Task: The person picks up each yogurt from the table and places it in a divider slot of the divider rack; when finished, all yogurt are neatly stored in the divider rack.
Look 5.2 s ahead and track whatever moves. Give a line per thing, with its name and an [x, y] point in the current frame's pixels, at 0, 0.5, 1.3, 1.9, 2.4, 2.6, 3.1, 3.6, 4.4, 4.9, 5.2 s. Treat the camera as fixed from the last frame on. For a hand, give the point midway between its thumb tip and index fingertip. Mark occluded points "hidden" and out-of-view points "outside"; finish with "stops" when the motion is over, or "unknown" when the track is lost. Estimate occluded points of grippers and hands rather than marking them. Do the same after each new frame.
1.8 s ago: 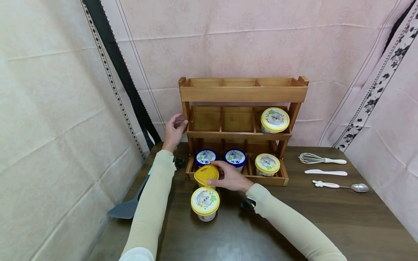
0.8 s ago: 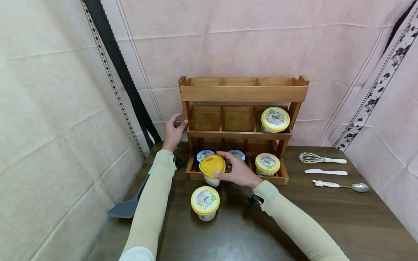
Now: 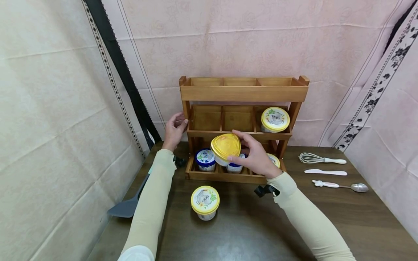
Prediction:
yogurt cup with triangular golden lid: [225, 149] [237, 132] [243, 119] [238, 117] stops
right hand: [229, 144] [241, 130] [245, 118] [240, 113] [239, 114] [240, 114] [244, 117] [244, 128] [227, 160] [217, 178] [213, 187]

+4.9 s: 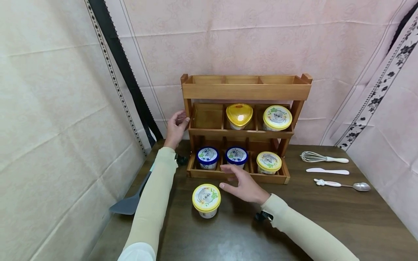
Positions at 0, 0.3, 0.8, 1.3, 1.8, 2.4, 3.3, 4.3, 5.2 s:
yogurt cup with round yellow-rimmed lid: [206, 200] [206, 200] [207, 201] [207, 200] [206, 200] [208, 194] [207, 167] [206, 130] [204, 116]
right hand: [219, 176] [214, 185] [210, 196] [209, 197] [208, 196] [209, 191] [209, 165] [209, 130] [206, 117]

